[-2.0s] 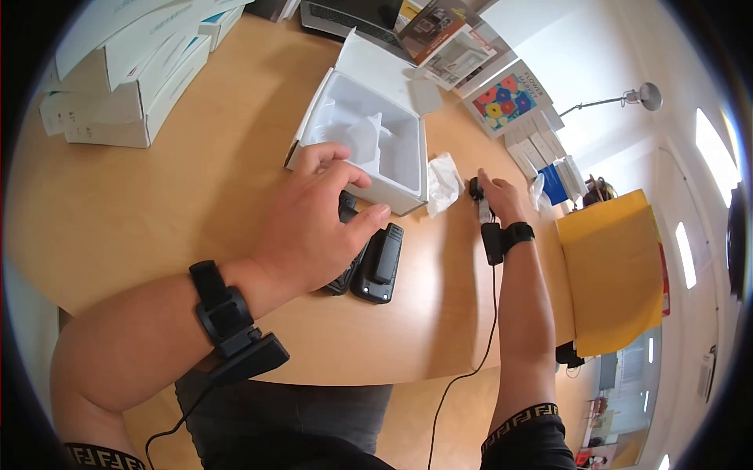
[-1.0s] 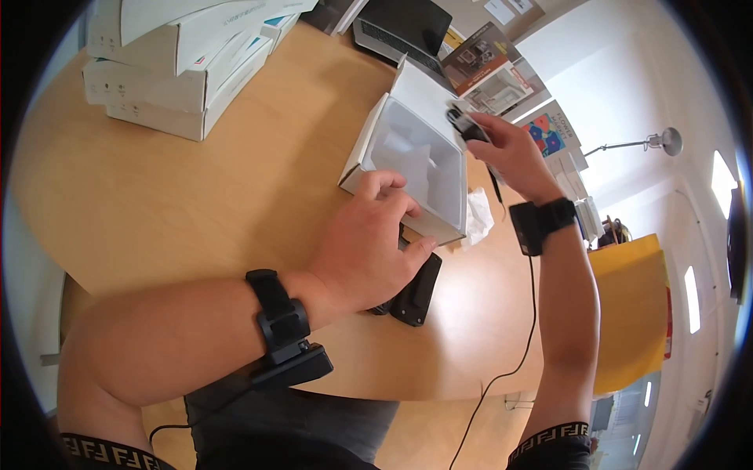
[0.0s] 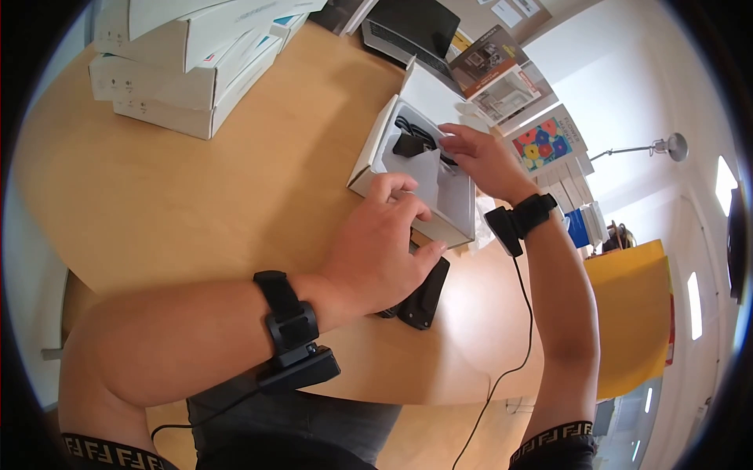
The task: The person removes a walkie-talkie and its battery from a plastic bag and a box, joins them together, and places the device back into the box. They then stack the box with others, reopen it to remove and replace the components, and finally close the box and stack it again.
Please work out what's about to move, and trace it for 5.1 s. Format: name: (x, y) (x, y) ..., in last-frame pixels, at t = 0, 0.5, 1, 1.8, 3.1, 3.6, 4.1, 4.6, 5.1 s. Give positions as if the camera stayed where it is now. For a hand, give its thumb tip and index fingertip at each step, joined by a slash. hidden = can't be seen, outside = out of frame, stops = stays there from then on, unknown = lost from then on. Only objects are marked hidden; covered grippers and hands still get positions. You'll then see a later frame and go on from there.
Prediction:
black walkie-talkie: (391, 310) (391, 310) (391, 310) (391, 310) (416, 290) (436, 265) (445, 244) (442, 238) (435, 235)
black battery pack with belt clip: (426, 295) (426, 295) (426, 295) (426, 295) (460, 295) (478, 286) (457, 268) stops
left hand: (437, 247)/(420, 220) (434, 248)/(416, 220) (434, 247)/(417, 221) (429, 255)/(424, 220) (418, 326)/(449, 271) (447, 307)/(457, 245) (471, 277)/(456, 202) (463, 254)/(454, 194) (462, 230)/(452, 195)
right hand: (455, 158)/(441, 133) (473, 167)/(473, 158) (443, 149)/(442, 142) (498, 186)/(499, 176) (459, 316)/(461, 267) (477, 310)/(480, 247) (457, 291)/(479, 224) (456, 282)/(463, 243) (464, 281)/(461, 234)

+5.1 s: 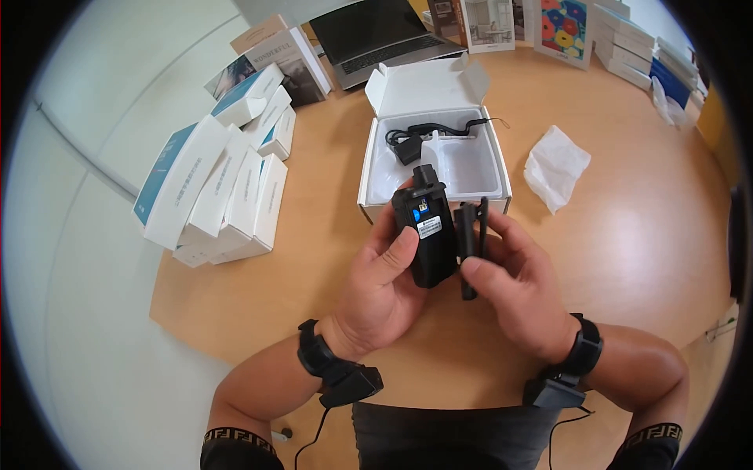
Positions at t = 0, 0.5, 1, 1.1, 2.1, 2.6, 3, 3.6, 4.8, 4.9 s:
black walkie-talkie: (426, 231) (416, 230) (418, 233) (418, 234) (413, 231) (412, 227) (409, 222) (411, 225) (425, 230) (426, 233)
black battery pack with belt clip: (471, 246) (498, 240) (498, 244) (497, 244) (484, 245) (485, 240) (490, 236) (484, 236) (449, 254) (449, 257)
left hand: (410, 225)/(423, 182) (382, 210)/(426, 192) (382, 211)/(427, 194) (384, 213)/(427, 195) (378, 213)/(423, 190) (381, 214)/(417, 189) (381, 211)/(410, 186) (385, 213)/(409, 183) (420, 242)/(409, 177) (416, 241)/(410, 178)
right hand: (469, 265)/(468, 209) (524, 222)/(474, 222) (526, 221)/(470, 228) (525, 223)/(468, 228) (518, 226)/(465, 216) (520, 226)/(468, 211) (519, 219)/(466, 213) (515, 228)/(476, 204) (453, 281)/(460, 214) (450, 286)/(458, 218)

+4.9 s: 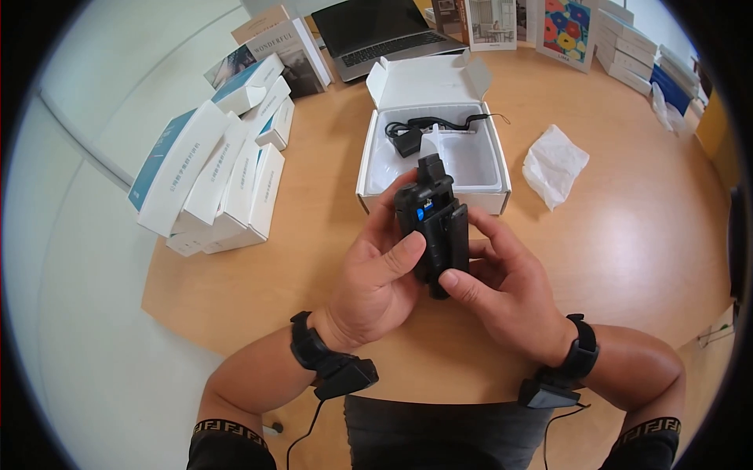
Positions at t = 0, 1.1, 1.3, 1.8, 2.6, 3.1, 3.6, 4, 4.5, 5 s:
black walkie-talkie: (425, 223) (417, 233) (420, 233) (419, 244) (419, 244) (421, 233) (418, 236) (414, 233) (427, 283) (425, 254)
black battery pack with belt clip: (447, 248) (437, 262) (436, 259) (425, 258) (422, 260) (422, 246) (423, 247) (422, 241) (429, 293) (431, 265)
translucent white plastic bag: (554, 166) (554, 166) (554, 166) (554, 166) (554, 166) (554, 166) (554, 166) (546, 192) (477, 190) (465, 202)
left hand: (416, 229)/(410, 168) (389, 219)/(407, 168) (426, 255)/(417, 177) (429, 248)/(426, 189) (422, 248)/(431, 196) (408, 231)/(441, 198) (410, 231)/(436, 193) (407, 232)/(435, 196) (407, 279)/(463, 255) (423, 256)/(460, 231)
right hand: (448, 277)/(457, 209) (432, 305)/(451, 227) (431, 306)/(450, 234) (439, 300)/(435, 251) (434, 305)/(432, 260) (450, 283)/(438, 247) (565, 158)/(583, 126) (547, 183)/(559, 130) (475, 235)/(499, 171) (501, 243)/(523, 182)

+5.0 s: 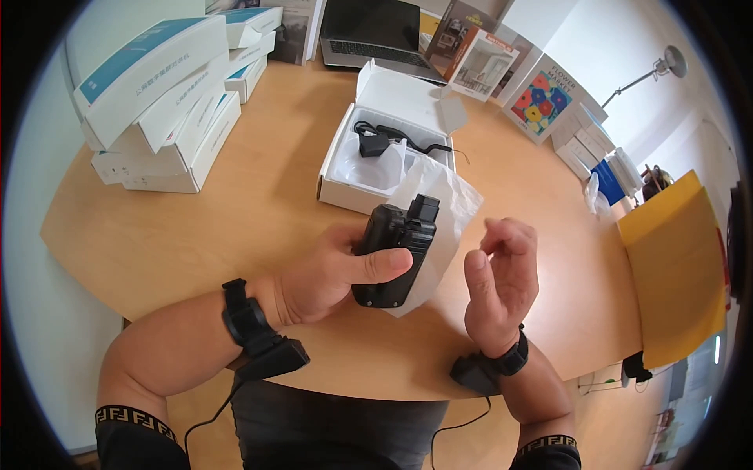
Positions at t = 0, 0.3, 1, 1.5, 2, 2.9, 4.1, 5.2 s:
black walkie-talkie: (394, 253) (400, 253) (414, 258) (451, 243) (494, 217) (456, 241) (380, 276) (385, 269)
black battery pack with belt clip: (398, 263) (416, 263) hidden hidden hidden hidden hidden hidden
translucent white plastic bag: (445, 217) (416, 194) (409, 190) (404, 183) (422, 232) (389, 300) (380, 267) (397, 245)
left hand: (406, 254)/(422, 240) (426, 280)/(428, 234) (417, 298)/(412, 217) (403, 251)/(400, 212) (401, 258)/(406, 249) (423, 276)/(420, 263) (388, 213)/(407, 208) (414, 291)/(417, 252)
right hand: (460, 259)/(490, 217) (425, 279)/(443, 217) (422, 280)/(441, 211) (461, 256)/(482, 197) (501, 226)/(520, 182) (467, 265)/(464, 192) (417, 246)/(404, 227) (462, 230)/(458, 202)

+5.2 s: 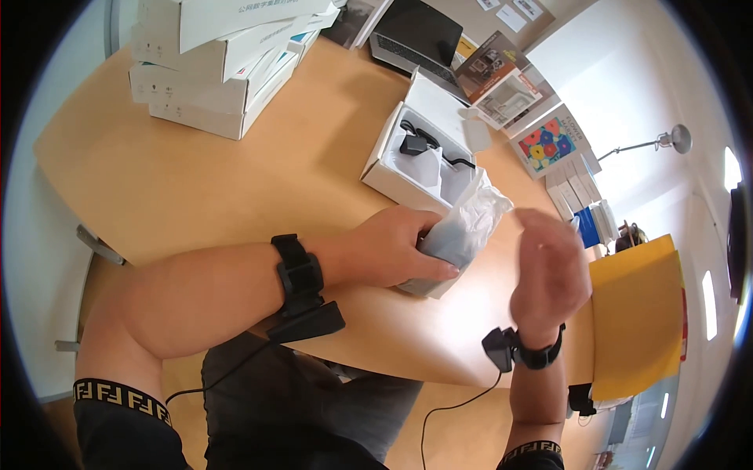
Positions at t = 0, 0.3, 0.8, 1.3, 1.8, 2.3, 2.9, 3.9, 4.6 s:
black walkie-talkie: (442, 253) (447, 253) (472, 231) (460, 179) (454, 184) stops
translucent white plastic bag: (454, 235) (447, 250) (472, 231) (460, 179) (454, 184) stops
left hand: (454, 276)/(452, 246) (451, 278)/(452, 210) (451, 267)/(439, 193) (440, 229)/(411, 177) stops
right hand: (512, 233)/(520, 212) (437, 265)/(453, 219) (489, 214)/(487, 185) (469, 158)/(471, 148) (465, 150)/(465, 141) (480, 141)/(479, 147) (475, 152)/(485, 147) (443, 141)/(442, 130) (484, 140)/(491, 143)

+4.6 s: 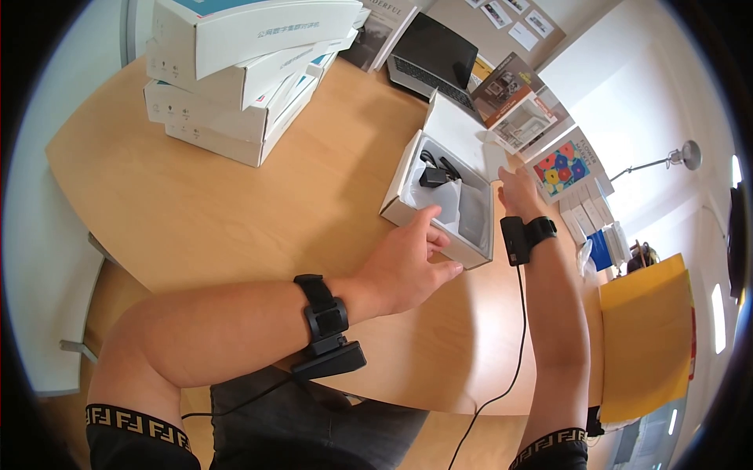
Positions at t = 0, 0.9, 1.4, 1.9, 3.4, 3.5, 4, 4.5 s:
white cardboard box with teal lid: (442, 193) (455, 194) (461, 197) (460, 193) (462, 198) (463, 200) (451, 185) (453, 193)
left hand: (458, 267)/(434, 212) (459, 265)/(436, 213) (432, 185)/(416, 149) (458, 131)/(445, 135) (433, 209)/(429, 151) (431, 217)/(426, 145) (403, 188)/(406, 157) (397, 180)/(404, 157)
right hand: (500, 168)/(507, 170) (511, 189)/(502, 180) (500, 200)/(497, 188) (490, 205)/(497, 188) (526, 199)/(501, 187) (526, 198)/(501, 185) (499, 195)/(488, 181) (487, 201)/(482, 189)

